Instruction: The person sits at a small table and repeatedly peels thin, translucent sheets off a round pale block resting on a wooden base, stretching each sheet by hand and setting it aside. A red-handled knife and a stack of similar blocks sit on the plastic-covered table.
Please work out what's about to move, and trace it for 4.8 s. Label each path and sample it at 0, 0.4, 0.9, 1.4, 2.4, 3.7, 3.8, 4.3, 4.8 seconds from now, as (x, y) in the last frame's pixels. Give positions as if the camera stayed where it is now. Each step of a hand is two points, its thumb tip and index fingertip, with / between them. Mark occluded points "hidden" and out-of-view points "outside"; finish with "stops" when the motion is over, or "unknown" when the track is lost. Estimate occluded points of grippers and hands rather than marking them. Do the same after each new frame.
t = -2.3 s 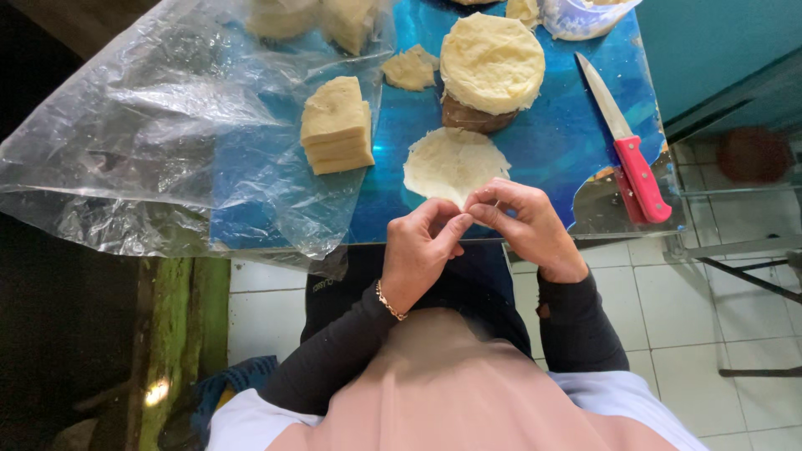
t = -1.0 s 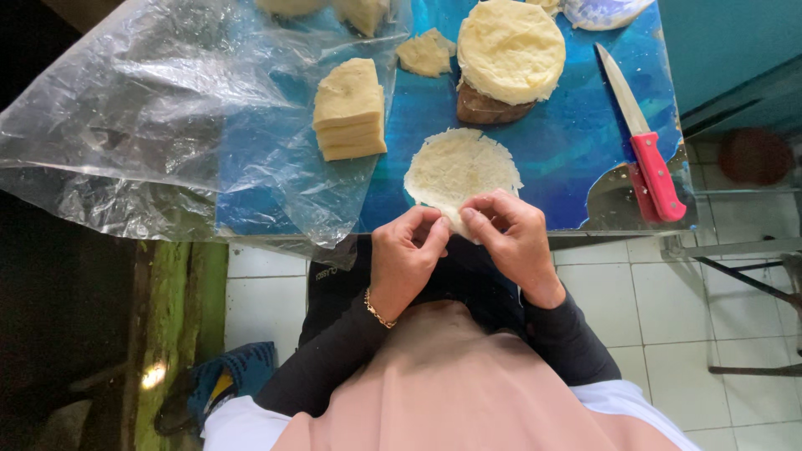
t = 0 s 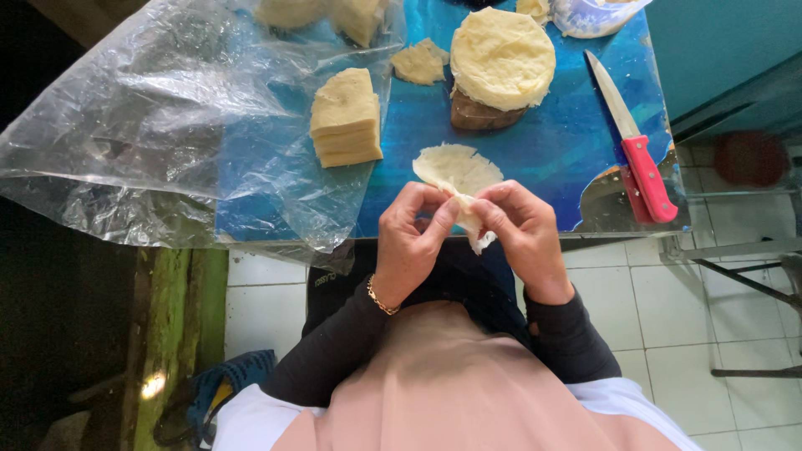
thin translucent pastry sheet: (460, 188) (477, 194) (472, 206) (464, 206) (451, 208) (462, 214) (464, 221) (464, 225) (464, 215)
left hand: (456, 201)/(449, 202) (480, 202)/(470, 190) (472, 208)/(461, 186) (456, 199)/(451, 196) (429, 200)/(418, 198) (453, 206)/(453, 202) (446, 202)/(450, 198) stops
right hand: (481, 204)/(478, 203) (478, 210)/(494, 184) (481, 203)/(489, 196) (484, 203)/(489, 196) (465, 190)/(470, 185) (469, 203)/(478, 188) (472, 194)/(482, 187) (488, 208)/(498, 203) (476, 202)/(487, 184)

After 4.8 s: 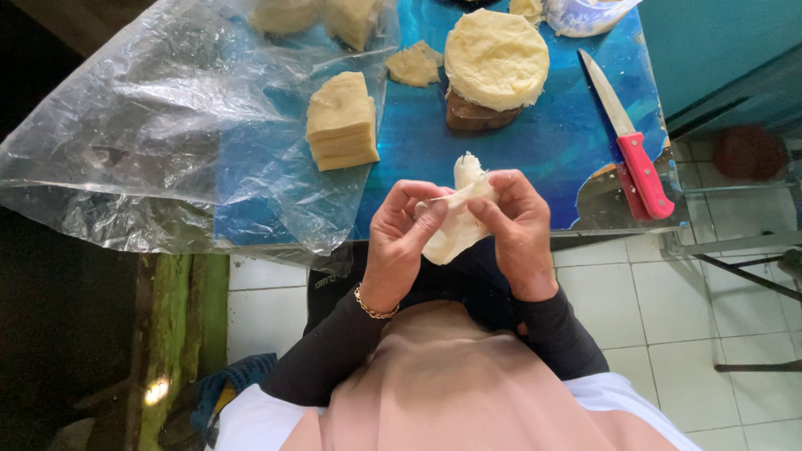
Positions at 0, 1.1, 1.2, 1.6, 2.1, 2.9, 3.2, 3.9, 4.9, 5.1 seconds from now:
thin translucent pastry sheet: (460, 215) (461, 215) (463, 218) (465, 218) (469, 223) (470, 209) (461, 218) (462, 233) (467, 228) (471, 222)
left hand: (440, 204)/(443, 195) (462, 217)/(459, 198) (464, 217)/(460, 200) (454, 204)/(450, 200) (465, 213)/(459, 206) (470, 221)/(460, 213) (436, 201)/(431, 201) (458, 215)/(452, 208) (459, 215)/(454, 208) (444, 207)/(442, 202)
right hand: (473, 203)/(483, 184) (472, 210)/(485, 201) (472, 211)/(481, 203) (484, 210)/(493, 198) (485, 213)/(487, 202) (477, 215)/(489, 200) (487, 204)/(497, 196) (475, 215)/(480, 206) (476, 214)/(475, 203) (487, 207)/(486, 195)

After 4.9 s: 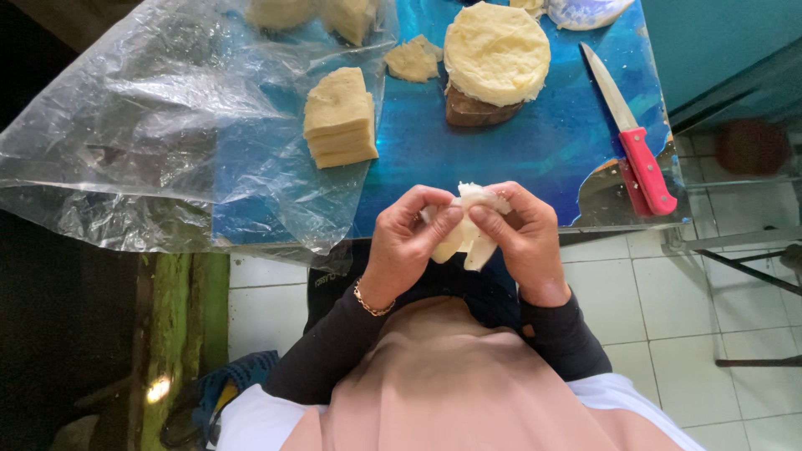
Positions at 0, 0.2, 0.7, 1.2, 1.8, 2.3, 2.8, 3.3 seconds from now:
left hand: (459, 212)/(454, 205) (444, 204)/(442, 199) (466, 222)/(452, 208) (459, 209)/(449, 205) (460, 219)/(449, 198) (458, 234)/(455, 205) (443, 237)/(446, 211) (422, 246)/(432, 225)
right hand: (476, 211)/(476, 200) (488, 204)/(487, 192) (474, 212)/(480, 205) (481, 197)/(486, 190) (473, 222)/(487, 209) (467, 245)/(465, 212) (480, 242)/(469, 216) (518, 242)/(507, 227)

